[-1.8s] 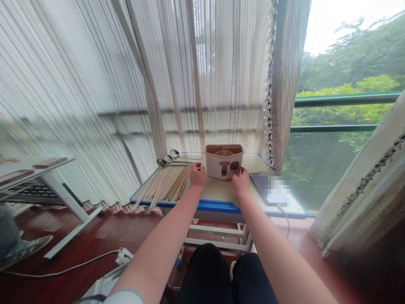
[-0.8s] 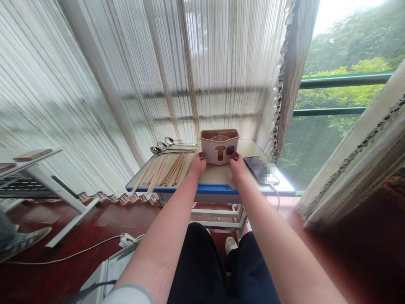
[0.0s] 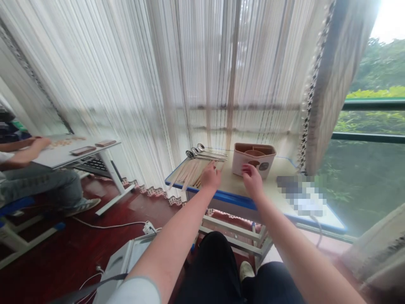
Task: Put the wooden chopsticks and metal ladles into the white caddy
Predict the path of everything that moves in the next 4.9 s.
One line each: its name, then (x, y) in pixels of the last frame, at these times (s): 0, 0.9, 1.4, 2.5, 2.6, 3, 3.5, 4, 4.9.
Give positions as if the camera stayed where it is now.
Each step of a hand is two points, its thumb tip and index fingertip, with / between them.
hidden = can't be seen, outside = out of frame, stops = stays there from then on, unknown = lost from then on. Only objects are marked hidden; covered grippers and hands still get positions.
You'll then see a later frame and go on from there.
brown wooden chopstick: (213, 172) (214, 168) (222, 168) (224, 164) (224, 166) (223, 172) (219, 166) (233, 136) (267, 105)
left hand: (218, 170)/(217, 168) (215, 176)/(215, 178) (215, 175)/(216, 177) (214, 177)/(216, 175) (214, 177)/(217, 175) (217, 177)/(219, 173) (215, 175)/(214, 167) (225, 159)/(226, 156) (261, 135)/(260, 139)
right hand: (244, 174)/(242, 166) (232, 176)/(229, 173) (230, 177)/(227, 167) (227, 175)/(223, 163) (227, 174)/(222, 164) (223, 173)/(220, 171) (225, 160)/(223, 159) (231, 140)/(228, 139) (263, 113)/(261, 113)

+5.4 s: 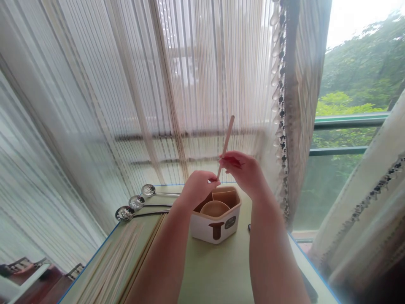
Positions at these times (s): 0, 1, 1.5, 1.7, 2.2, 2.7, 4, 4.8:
brown wooden chopstick: (224, 153) (218, 167) (217, 175) (215, 178) (214, 183) (216, 180) (213, 186) (213, 186)
left hand: (221, 180)/(217, 185) (219, 184)/(219, 183) (216, 186)/(216, 186) (215, 188)/(216, 187) (216, 188)/(216, 187) (216, 188)/(216, 189) (143, 273)/(143, 263) (146, 282)/(154, 270)
right hand: (221, 162)/(221, 159) (219, 164)/(217, 165) (218, 164)/(216, 163) (215, 166)/(213, 167) (212, 169)/(210, 169) (217, 169)/(216, 170) (173, 298)/(176, 283) (189, 296)/(188, 275)

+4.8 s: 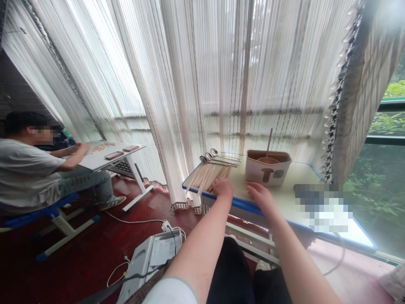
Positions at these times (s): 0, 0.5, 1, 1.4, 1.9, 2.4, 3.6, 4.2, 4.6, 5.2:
brown wooden chopstick: (225, 173) (225, 173) (225, 173) (225, 173) (227, 175) (229, 175) (247, 123) (283, 123) (281, 122) (279, 125)
left hand: (223, 181)/(225, 182) (223, 182)/(225, 182) (226, 182)/(225, 182) (225, 182)/(224, 182) (224, 181)/(224, 182) (224, 183)/(225, 184) (240, 118)/(228, 109) (288, 122)/(287, 121) (284, 123)/(284, 119) (280, 126)/(280, 123)
right hand: (248, 186)/(246, 183) (248, 186)/(252, 178) (250, 186)/(250, 180) (250, 186)/(248, 183) (247, 187)/(245, 184) (251, 186)/(249, 184) (253, 135)/(250, 137) (279, 137)/(279, 140) (281, 135)/(282, 138) (279, 139)/(277, 139)

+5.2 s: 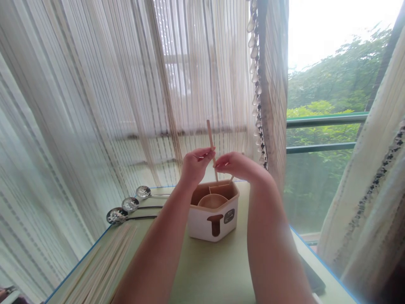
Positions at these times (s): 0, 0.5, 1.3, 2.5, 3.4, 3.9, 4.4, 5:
brown wooden chopstick: (213, 152) (218, 162) (223, 166) (236, 171) (232, 177) stops
brown wooden chopstick: hidden hidden hidden hidden hidden (144, 247) (146, 248) (140, 257)
left hand: (215, 152)/(214, 148) (221, 162)/(219, 159) (223, 169)/(223, 169) (230, 182)/(231, 180) (197, 172)/(196, 169) (140, 261)/(138, 259) (144, 266)/(142, 266) (135, 279)/(131, 289)
right hand: (217, 170)/(216, 170) (226, 166)/(225, 165) (228, 147)/(227, 146) (244, 161)/(243, 159) (228, 141)/(227, 138) (155, 232)/(153, 225) (163, 242)/(153, 241) (151, 255)/(142, 258)

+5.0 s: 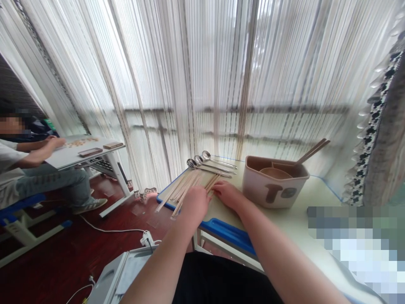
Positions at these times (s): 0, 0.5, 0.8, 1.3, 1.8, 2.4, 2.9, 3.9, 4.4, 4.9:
brown wooden chopstick: (211, 188) (208, 183) (214, 184) (221, 187) (248, 141) (303, 119) (296, 126) (297, 139) (301, 147) (312, 147)
left hand: (210, 196)/(206, 200) (204, 183)/(209, 178) (220, 184)/(223, 180) (222, 196)/(232, 188) (260, 130)/(259, 121) (313, 100)/(312, 98) (303, 117)/(300, 114) (305, 131)/(301, 132) (305, 142)/(302, 143) (300, 156)/(304, 157)
right hand: (216, 191)/(210, 191) (214, 184)/(210, 183) (216, 183)/(211, 182) (220, 181)/(215, 176) (238, 167)/(237, 172) (293, 143)/(293, 147) (291, 147)/(290, 149) (298, 150)/(297, 151) (314, 128)/(310, 129) (330, 131)/(323, 130)

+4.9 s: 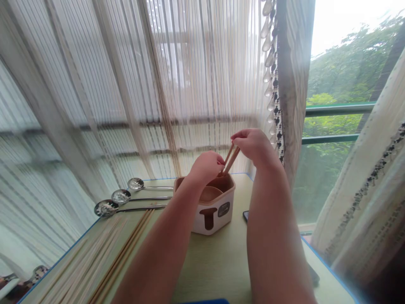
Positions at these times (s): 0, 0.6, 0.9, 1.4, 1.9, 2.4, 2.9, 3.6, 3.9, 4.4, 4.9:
brown wooden chopstick: (228, 157) (229, 159) (228, 161) (231, 159) (227, 167) stops
left hand: (222, 168)/(226, 167) (225, 171)/(224, 174) (223, 174)/(224, 175) (228, 176)/(223, 176) (141, 238)/(148, 232) (129, 261)/(136, 250) (122, 268)/(132, 256) (124, 267)/(137, 258) (121, 271)/(135, 263) (94, 296)/(115, 281) outside
right hand: (235, 141)/(231, 140) (237, 144)/(234, 142) (237, 147)/(234, 146) (238, 142)/(236, 138) (200, 133)/(198, 124) (140, 234)/(133, 228) (160, 228)/(148, 224) (166, 240)/(147, 239) (165, 239)/(148, 240) (153, 243)/(152, 248) (149, 239)/(149, 241)

